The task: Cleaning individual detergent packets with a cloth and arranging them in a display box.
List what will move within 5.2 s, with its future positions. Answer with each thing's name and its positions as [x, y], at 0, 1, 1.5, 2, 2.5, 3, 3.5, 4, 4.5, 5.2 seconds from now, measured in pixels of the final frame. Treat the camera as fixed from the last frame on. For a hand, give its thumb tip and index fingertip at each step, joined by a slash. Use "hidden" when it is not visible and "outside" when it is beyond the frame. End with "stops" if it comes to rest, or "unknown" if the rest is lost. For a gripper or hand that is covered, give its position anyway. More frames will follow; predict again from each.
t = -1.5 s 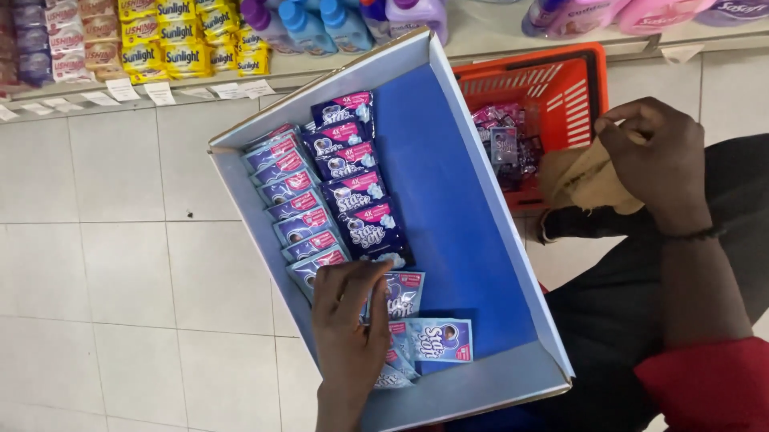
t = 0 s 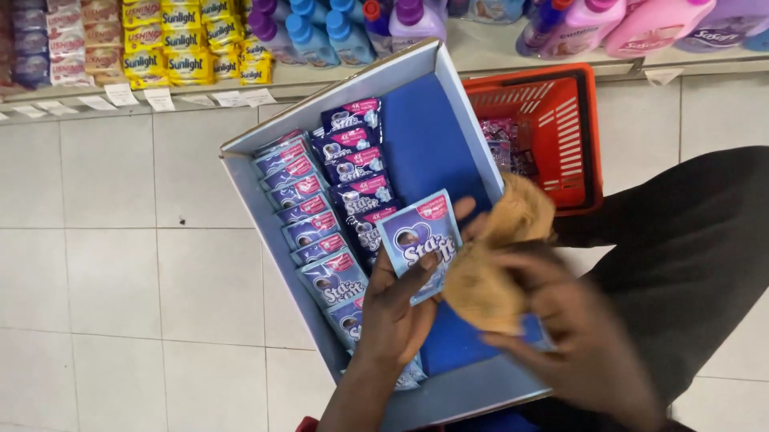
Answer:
tan cleaning cloth: [499, 258] [527, 249] [496, 265] [505, 271] [519, 263] [523, 260] [518, 270] [533, 265] [516, 271] [499, 282]
light blue Sta-Soft packet: [421, 245] [439, 258] [438, 285] [445, 285] [424, 265] [419, 265] [426, 268] [400, 270] [412, 272] [437, 282]
left hand: [435, 258]/[446, 206] [383, 286]/[460, 218] [398, 298]/[468, 218] [400, 296]/[473, 221] [349, 278]/[436, 208] [346, 282]/[432, 208] [355, 288]/[433, 210] [381, 270]/[410, 208] [391, 271]/[443, 216] [430, 303]/[474, 249]
right hand: [487, 338]/[498, 254] [448, 289]/[442, 274] [460, 264]/[462, 242] [450, 278]/[450, 264] [429, 315]/[426, 292] [422, 315]/[417, 299] [423, 312]/[422, 299] [435, 317]/[426, 302] [456, 287]/[461, 274] [478, 276]/[478, 262]

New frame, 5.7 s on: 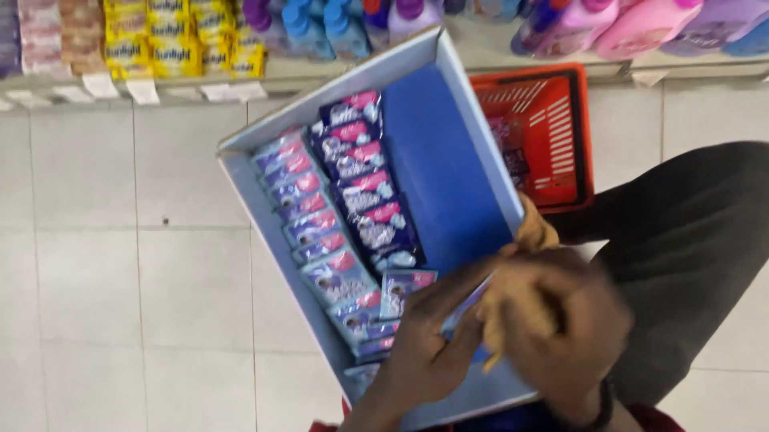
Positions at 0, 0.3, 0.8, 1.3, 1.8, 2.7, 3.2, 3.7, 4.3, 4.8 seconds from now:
tan cleaning cloth: [519, 282] [515, 282] [529, 276] [532, 268] [532, 267] [516, 260] [528, 254] [521, 283] [507, 280] [500, 256]
light blue Sta-Soft packet: [466, 305] [456, 316] [462, 299] [467, 282] [477, 276] [447, 291] [470, 282] [411, 255] [444, 260] [445, 264]
left hand: [481, 305]/[502, 257] [478, 304]/[500, 247] [480, 295]/[502, 246] [474, 294]/[502, 243] [481, 303]/[501, 243] [445, 285]/[499, 251] [412, 274]/[445, 221] [401, 289]/[414, 221] [427, 278]/[466, 252] [434, 283]/[467, 215]
right hand: [514, 277]/[522, 265] [488, 297]/[494, 275] [485, 305]/[485, 280] [463, 306]/[467, 289] [474, 301]/[477, 286] [499, 278]/[513, 225] [491, 293]/[503, 275] [443, 327]/[428, 310] [474, 281]/[479, 270] [476, 282]/[469, 262]

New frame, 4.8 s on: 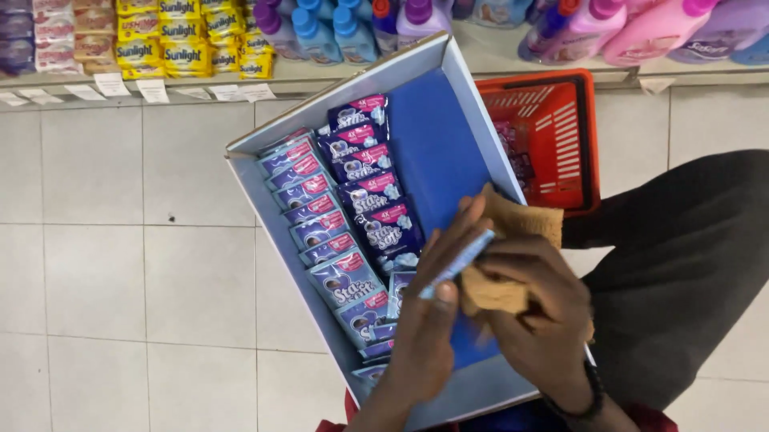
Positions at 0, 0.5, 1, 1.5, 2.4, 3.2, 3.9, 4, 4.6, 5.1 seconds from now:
tan cleaning cloth: [511, 258] [506, 266] [530, 255] [532, 259] [505, 262] [530, 274] [525, 269] [523, 266] [524, 285] [530, 293]
light blue Sta-Soft packet: [457, 264] [464, 266] [457, 256] [472, 259] [462, 269] [448, 261] [445, 266] [441, 268] [446, 274] [473, 279]
left hand: [446, 281]/[479, 216] [447, 288]/[483, 221] [435, 286]/[467, 215] [443, 289]/[479, 220] [436, 286]/[480, 224] [392, 258]/[443, 213] [409, 255]/[455, 204] [412, 255]/[462, 202] [443, 255]/[483, 202] [455, 259]/[516, 222]
right hand: [486, 283]/[479, 263] [491, 272]/[496, 251] [474, 299]/[473, 270] [471, 302]/[467, 287] [489, 270]/[500, 264] [522, 275]/[522, 237] [510, 277]/[513, 274] [503, 279]/[508, 274] [506, 298]/[507, 275] [493, 321]/[499, 328]

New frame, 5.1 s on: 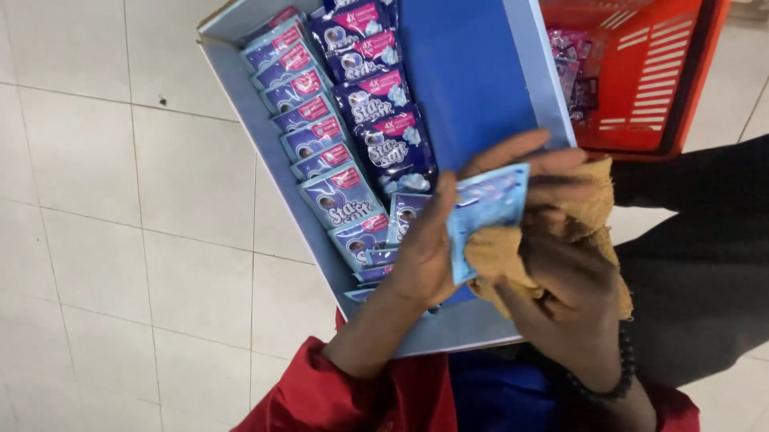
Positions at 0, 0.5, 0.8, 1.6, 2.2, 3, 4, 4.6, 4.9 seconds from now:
tan cleaning cloth: [547, 234] [533, 230] [573, 258] [706, 183] [610, 207] [607, 206] [629, 256] [626, 260] [624, 268]
light blue Sta-Soft packet: [485, 216] [419, 203] [510, 233] [602, 115] stops
light blue Sta-Soft packet: [408, 217] [408, 217] [408, 217] [408, 217] [408, 217] [481, 199] [537, 261] [554, 235] [551, 250]
blue cardboard display box: [402, 144] [402, 144] [402, 144] [402, 144] [424, 161] [427, 160] [444, 159] stops
left hand: [446, 181]/[542, 142] [377, 177]/[456, 104] [467, 222]/[530, 142] [533, 215]/[543, 166] [371, 225]/[379, 200] [467, 223]/[473, 211] [567, 264]/[583, 219] [503, 223]/[570, 188] [521, 236]/[583, 191]
right hand: [495, 263]/[502, 272] [513, 247]/[514, 230] [541, 268]/[548, 252] [748, 148]/[702, 163] [571, 223]/[583, 198] [572, 221]/[580, 190] [577, 273]/[578, 241] [543, 274]/[533, 264] [589, 221]/[594, 222]

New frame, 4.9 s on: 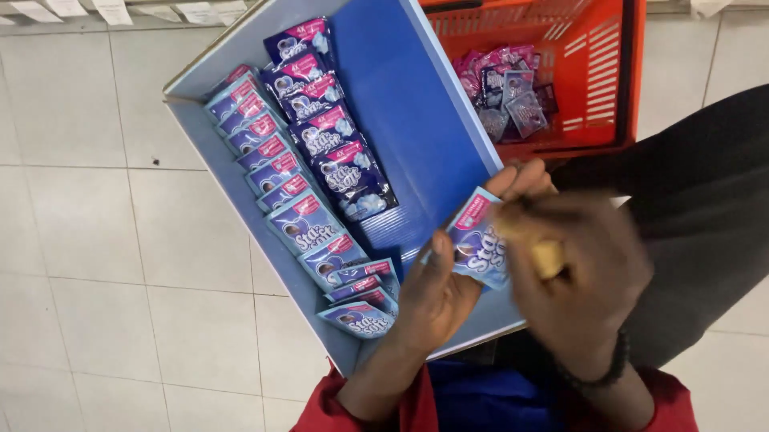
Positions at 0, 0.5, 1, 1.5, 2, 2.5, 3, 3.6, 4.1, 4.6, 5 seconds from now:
tan cleaning cloth: [541, 246] [524, 228] [513, 249] [538, 257] [531, 251] [525, 253] [502, 282] [494, 270] [531, 245] stops
light blue Sta-Soft packet: [481, 240] [483, 250] [472, 251] [455, 235] [460, 229] [462, 226] [432, 236] [414, 236] [424, 233] [448, 231] [434, 234]
left hand: [444, 230]/[506, 184] [445, 234]/[505, 208] [398, 237]/[484, 180] [356, 237]/[452, 154] [368, 238]/[458, 170] [381, 239]/[461, 180] [352, 211]/[421, 140] [366, 237]/[432, 143] [363, 242]/[429, 151] [403, 259]/[438, 145] [394, 226]/[435, 145]
right hand: [506, 209]/[507, 209] [495, 200]/[512, 206] [473, 236]/[479, 231] [447, 290]/[445, 279] [456, 277]/[455, 274] [435, 270]/[439, 266] [493, 271]/[477, 251] [469, 274]/[465, 248] [450, 281]/[442, 271] [449, 290]/[438, 287] [526, 235]/[526, 228]

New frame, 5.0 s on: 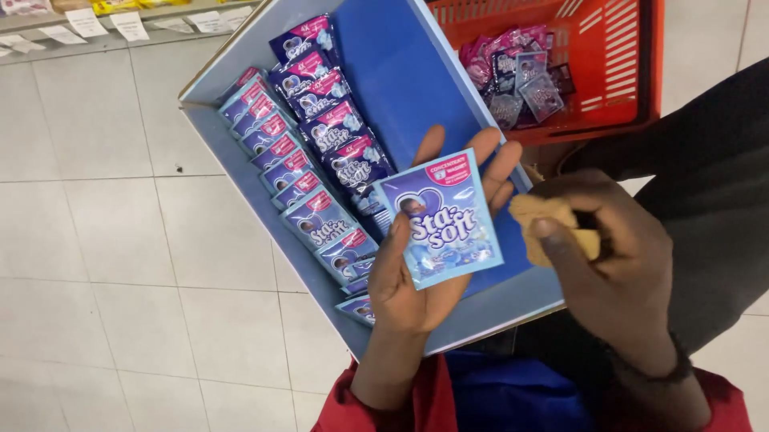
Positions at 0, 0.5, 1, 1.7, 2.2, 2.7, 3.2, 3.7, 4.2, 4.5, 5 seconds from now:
tan cleaning cloth: [550, 226] [565, 251] [553, 233] [511, 263] [529, 280] [598, 185] [567, 209] [567, 214] [569, 215] [569, 211] [584, 226]
light blue Sta-Soft packet: [440, 220] [518, 181] [450, 232] [448, 244] [453, 238] [545, 103] stops
light blue Sta-Soft packet: [358, 310] [358, 310] [358, 310] [358, 310] [358, 310] [358, 310] [358, 310] [358, 310] [386, 343] [416, 354] [481, 216]
left hand: [402, 215]/[441, 132] [447, 230]/[413, 138] [389, 221]/[461, 135] [396, 242]/[453, 136] [397, 219]/[444, 195] [412, 208]/[429, 175] [398, 211]/[409, 175] [364, 302]/[356, 294] [367, 324]/[363, 318] [366, 305]/[366, 307] [464, 227]/[443, 199]
right hand: [540, 218]/[540, 211] [508, 233]/[519, 227] [461, 270]/[450, 256] [482, 252]/[473, 236] [508, 248]/[489, 227] [620, 139]/[627, 106] [524, 225]/[525, 174] [524, 223]/[527, 180] [527, 224]/[529, 183] [525, 220]/[529, 179] [565, 248]/[566, 187]

